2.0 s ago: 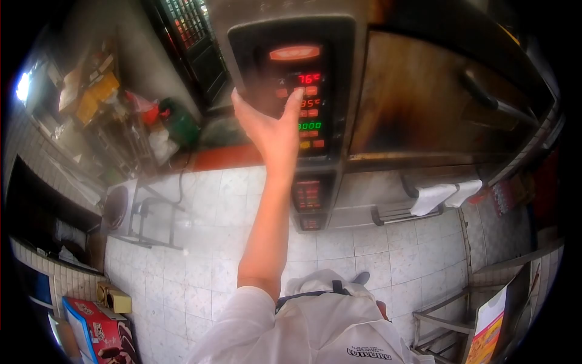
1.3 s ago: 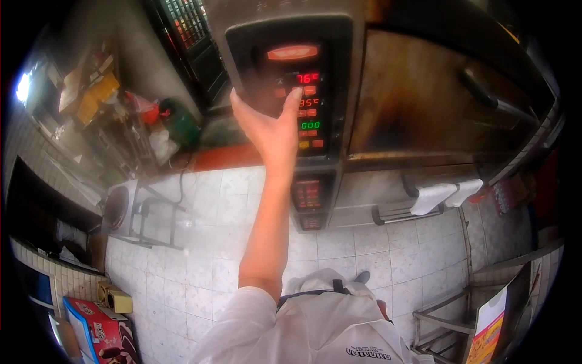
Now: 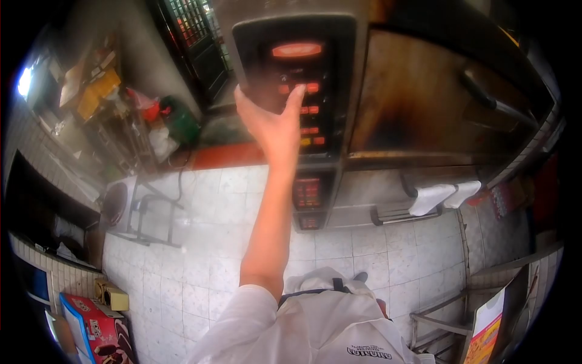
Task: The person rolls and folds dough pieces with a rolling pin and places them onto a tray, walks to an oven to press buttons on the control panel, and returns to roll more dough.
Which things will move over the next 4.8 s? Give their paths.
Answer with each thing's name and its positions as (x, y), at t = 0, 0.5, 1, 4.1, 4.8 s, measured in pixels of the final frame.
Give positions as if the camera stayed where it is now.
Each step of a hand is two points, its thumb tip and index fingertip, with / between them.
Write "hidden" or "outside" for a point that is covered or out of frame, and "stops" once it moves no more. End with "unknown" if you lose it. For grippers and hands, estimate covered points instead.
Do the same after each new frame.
left hand: (301, 89)/(248, 81) (302, 89)/(249, 81) (301, 89)/(251, 80) (295, 188)/(276, 177) (313, 319)/(308, 319)
right hand: (368, 302)/(369, 305) (368, 302)/(367, 305) (364, 302)/(364, 304) (367, 311)/(369, 314) (369, 330)/(371, 330)

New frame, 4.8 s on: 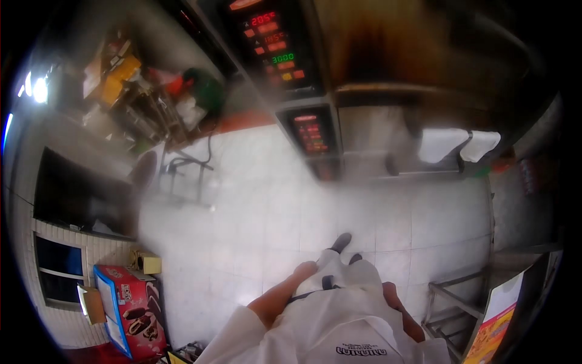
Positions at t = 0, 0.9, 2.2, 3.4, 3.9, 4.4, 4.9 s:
left hand: (319, 269)/(316, 269) (283, 276)/(283, 274) (277, 285)/(278, 283) (273, 280)/(274, 281) (260, 261)/(261, 262) (243, 231)/(244, 231) (231, 221)/(232, 221)
right hand: (378, 291)/(380, 291) (345, 277)/(347, 278) (313, 290)/(313, 283) (324, 282)/(326, 276) (337, 272)/(339, 271) (281, 223)/(284, 225) (268, 199)/(269, 201)

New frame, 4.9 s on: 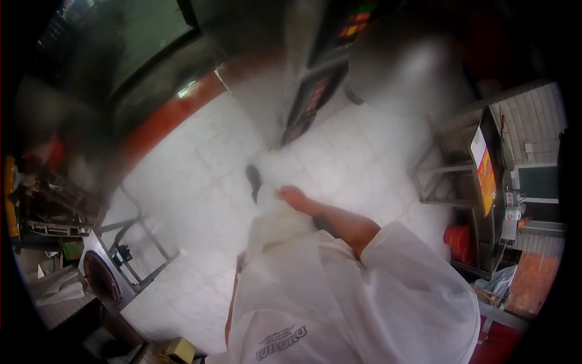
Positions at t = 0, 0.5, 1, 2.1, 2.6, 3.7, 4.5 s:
left hand: (254, 249)/(251, 248) (231, 248)/(230, 246) (247, 274)/(245, 271) (261, 259)/(255, 257) (201, 223)/(200, 228) (110, 113)/(109, 118) (102, 57)/(101, 60)
right hand: (280, 196)/(280, 196) (263, 205)/(264, 202) (298, 237)/(299, 237) (314, 232)/(318, 231) (242, 177)/(246, 179) (169, 70)/(172, 69) (141, 3)/(141, 5)

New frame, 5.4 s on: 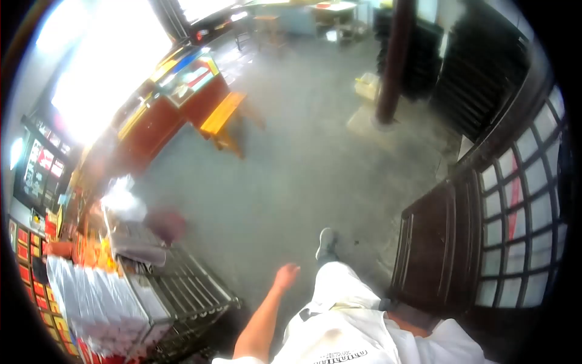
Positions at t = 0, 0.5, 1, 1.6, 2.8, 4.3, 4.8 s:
left hand: (298, 267)/(294, 265) (247, 229)/(247, 236) (248, 118)/(244, 123) (260, 83)/(258, 86) (277, 34)/(277, 36) (277, 4)/(278, 6) outside
right hand: (377, 307)/(376, 309) (336, 154)/(336, 157) (340, 147)/(340, 150) (322, 64)/(321, 65) (314, 26)/(314, 26) outside outside

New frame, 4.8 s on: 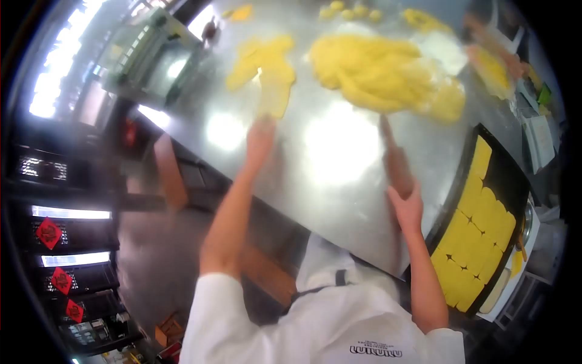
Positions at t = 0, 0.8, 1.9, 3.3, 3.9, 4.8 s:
wooden rolling pin: (397, 168) (387, 169) (400, 162) (397, 162) (373, 161) (341, 161)
folded rectangular piece of yellow dough: (275, 100) (276, 103) (342, 163) stops
left hand: (274, 124)/(268, 114) (271, 87)/(271, 82) (332, 147)/(335, 134) (354, 185)/(354, 155) (332, 151)/(320, 133) (315, 147)/(306, 155)
right hand: (390, 191)/(411, 178) (385, 189)/(407, 176) (394, 178)/(417, 173) (392, 178)/(414, 168) (370, 178)/(382, 170) (352, 174)/(365, 150)

